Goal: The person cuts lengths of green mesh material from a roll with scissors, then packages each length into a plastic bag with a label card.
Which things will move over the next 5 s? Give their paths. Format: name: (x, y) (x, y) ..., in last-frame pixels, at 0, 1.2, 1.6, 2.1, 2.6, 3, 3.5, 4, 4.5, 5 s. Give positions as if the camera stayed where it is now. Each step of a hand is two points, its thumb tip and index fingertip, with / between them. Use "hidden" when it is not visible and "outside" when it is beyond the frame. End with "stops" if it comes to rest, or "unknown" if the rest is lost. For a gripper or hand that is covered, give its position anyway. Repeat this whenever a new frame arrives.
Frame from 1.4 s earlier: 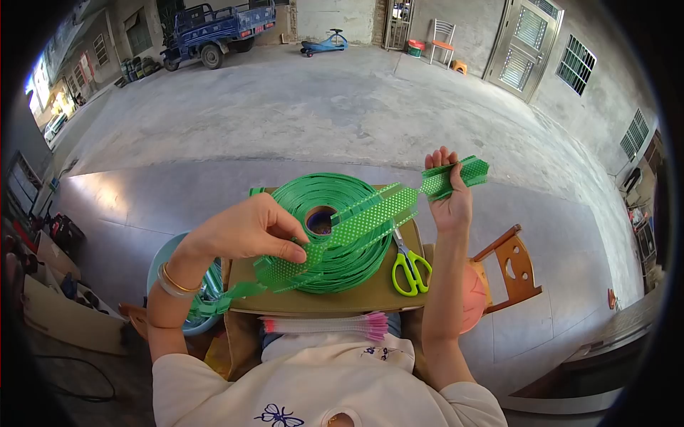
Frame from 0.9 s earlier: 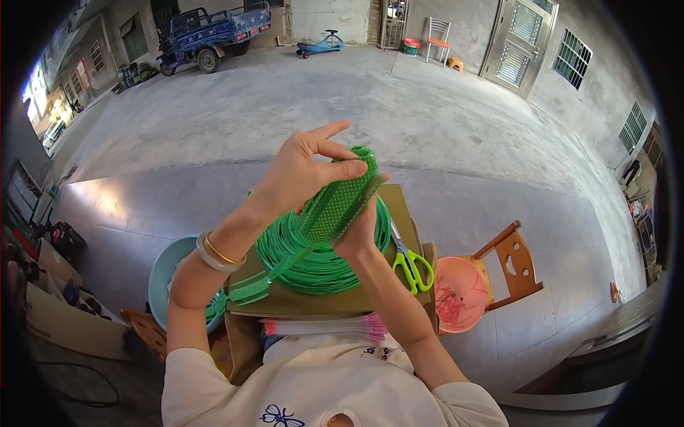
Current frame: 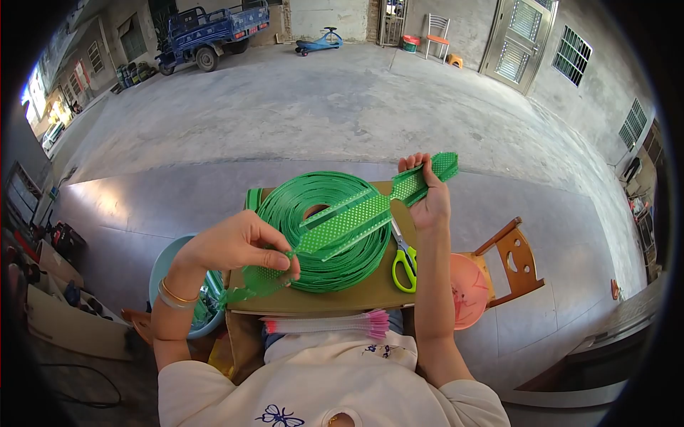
green dotted mesh strip: (374, 211) (385, 195) (373, 216) (343, 250) (339, 228) (339, 231) (333, 225) (334, 218) (336, 251) (370, 207)
left hand: (288, 270)/(293, 268) (339, 247)/(346, 244) (279, 274)/(290, 269) (350, 237)/(358, 226) (342, 185)/(349, 180) (337, 186)/(342, 188) (333, 196)/(339, 189) (340, 197)/(333, 213) (324, 222)/(334, 202) (321, 235)/(338, 224)
right hand: (431, 160)/(426, 157) (405, 161)/(399, 161) (428, 168)/(423, 167) (358, 192)/(336, 197) (329, 211)/(309, 215) (320, 236)/(312, 233) (320, 244)/(308, 247) (352, 223)/(350, 200) (339, 235)/(328, 232) (373, 199)/(354, 199)

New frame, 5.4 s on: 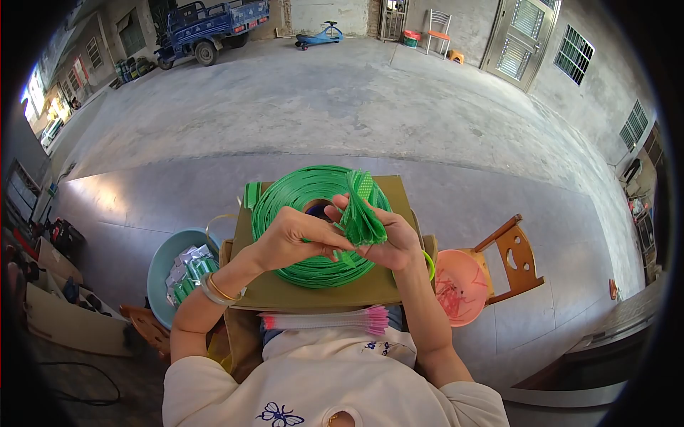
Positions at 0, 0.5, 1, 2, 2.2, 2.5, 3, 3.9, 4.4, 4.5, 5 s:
green dotted mesh strip: (360, 211) (369, 202) (387, 193) (342, 214) (388, 197) (376, 203) (361, 233) (358, 203) (343, 206) (343, 203) (325, 222)
clear plastic bag with label card: hidden hidden hidden hidden hidden (334, 323) (305, 207) (289, 174) (312, 205) (323, 200) (281, 191)
left hand: (334, 250)/(346, 245) (340, 226)/(342, 225) (349, 225)/(348, 222) (319, 216)/(313, 196) (336, 316)/(345, 306) (324, 322)/(332, 316) (292, 207)/(294, 207) (293, 208)/(297, 186) (308, 225)/(317, 208) (310, 224)/(319, 202) (286, 194)/(288, 177)
right hand: (369, 197)/(339, 195) (381, 192)/(358, 187) (383, 193)/(366, 184) (350, 227)/(350, 236) (389, 204)/(377, 218) (375, 212)/(366, 227) (366, 240)/(349, 239) (358, 205)/(346, 217) (345, 208)/(337, 218) (345, 203)/(336, 213) (329, 231)/(320, 244)

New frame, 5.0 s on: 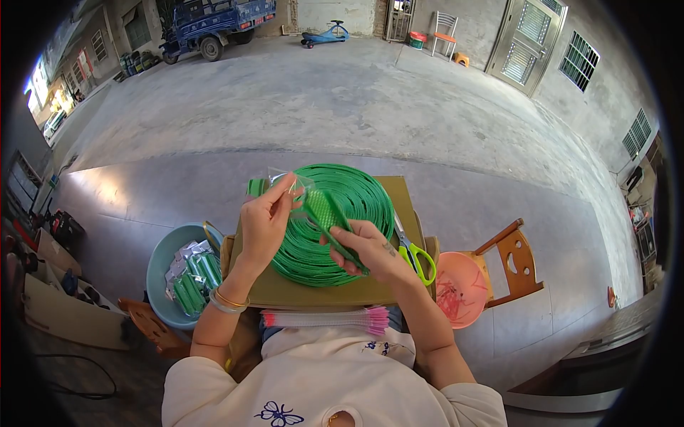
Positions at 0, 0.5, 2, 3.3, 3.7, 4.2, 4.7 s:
green dotted mesh strip: (329, 220) (324, 216) (322, 213) (304, 220) (297, 216) (294, 208) (296, 220)
clear plastic bag with label card: (286, 188) (282, 170) (303, 177) (296, 210) (292, 209) (291, 205) (292, 213)
left hand: (291, 191)/(293, 174) (299, 214)/(306, 175) (306, 227)/(331, 223) (312, 246)/(324, 229) (317, 246)/(314, 210) (302, 240)/(290, 213) (277, 194)/(282, 191)
right hand: (334, 229)/(324, 243) (324, 220)/(311, 230) (323, 226)/(315, 235) (332, 250)/(333, 236) (321, 243)/(320, 227) (307, 242)/(315, 215) (355, 236)/(354, 236)

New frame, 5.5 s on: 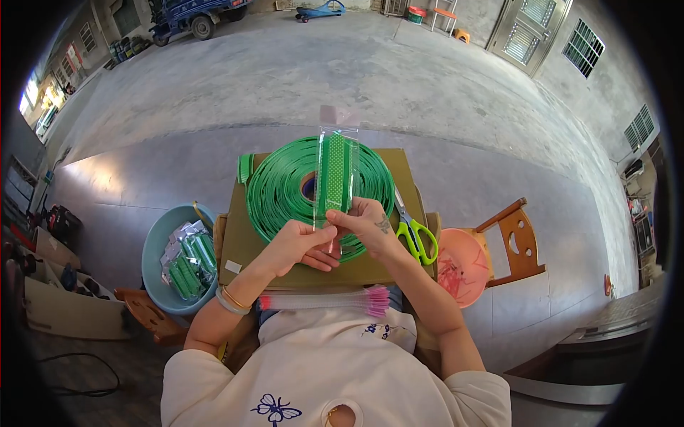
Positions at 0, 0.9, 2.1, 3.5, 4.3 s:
green dotted mesh strip: (337, 178) (318, 199) (325, 215) (324, 214) (320, 219)
clear plastic bag with label card: (337, 176) (318, 197) (325, 215) stops
left hand: (330, 228)/(335, 244) (327, 239)/(335, 252) (293, 262)/(294, 258) (327, 258)/(336, 249) (317, 249)/(318, 239)
right hand: (330, 213)/(331, 215) (339, 254)/(341, 246) (448, 243)/(445, 243) (469, 232)/(468, 233) (488, 224)/(487, 222)

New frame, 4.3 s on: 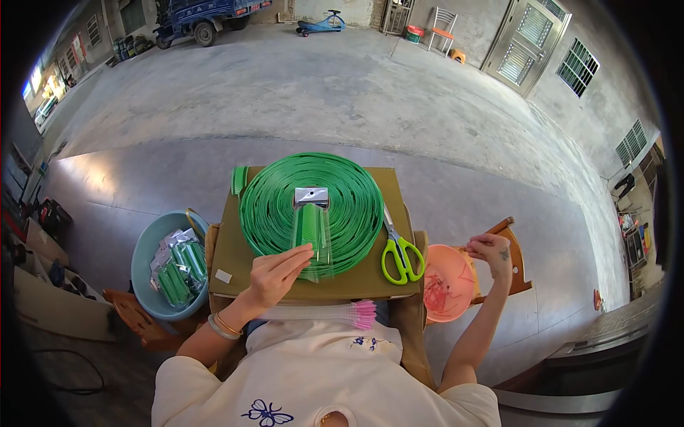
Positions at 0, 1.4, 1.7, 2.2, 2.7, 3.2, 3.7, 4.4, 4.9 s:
green dotted mesh strip: (311, 233) (316, 235) (317, 238) (320, 237) (319, 241) (318, 241) (317, 235) (315, 230) (239, 200)
clear plastic bag with label card: (311, 230) (316, 232) (317, 234) (320, 233) (319, 236) (318, 236) (317, 230) (314, 222) (238, 192)
left hand: (307, 262)/(309, 253) (316, 273)/(319, 265) (312, 274)/(312, 270) (308, 270)/(305, 274) (308, 275)/(305, 278) (307, 274)/(305, 278) (306, 276)/(302, 279) (307, 262)/(307, 272) (236, 231)/(239, 231)
right hand: (474, 242)/(473, 240) (332, 271)/(331, 264) (336, 277)/(337, 273) (335, 272)/(338, 275) (334, 274)/(339, 278) (338, 271)/(339, 273) (331, 262)/(342, 259) (330, 265)/(344, 258) (353, 247)/(359, 240)

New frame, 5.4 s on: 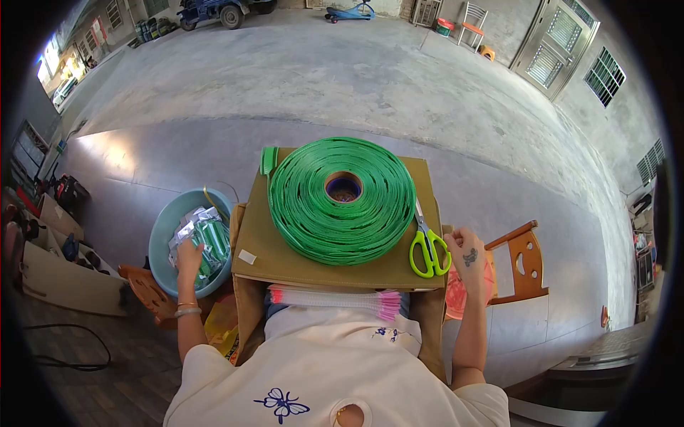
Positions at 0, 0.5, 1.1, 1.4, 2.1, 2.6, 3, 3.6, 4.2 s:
lime-handled scissors: (425, 241) (425, 241) (425, 241) (425, 241) (430, 239) (439, 239) (465, 226) (415, 253) (409, 252)
left hand: (200, 245)/(192, 243) (270, 191)/(267, 179) (308, 277)/(301, 271) (242, 262)/(237, 254) (348, 285)/(339, 276) (348, 292)/(345, 279) (363, 207)/(358, 214) (345, 204)/(345, 209) (345, 208)/(342, 216)
right hand: (449, 236)/(454, 241) (429, 247)/(439, 249) (423, 252)/(439, 248) (420, 255)/(440, 248) (420, 254)/(440, 246) (436, 244)/(441, 247) (473, 234)/(438, 250) (432, 269)/(393, 284) (417, 269)/(392, 286)

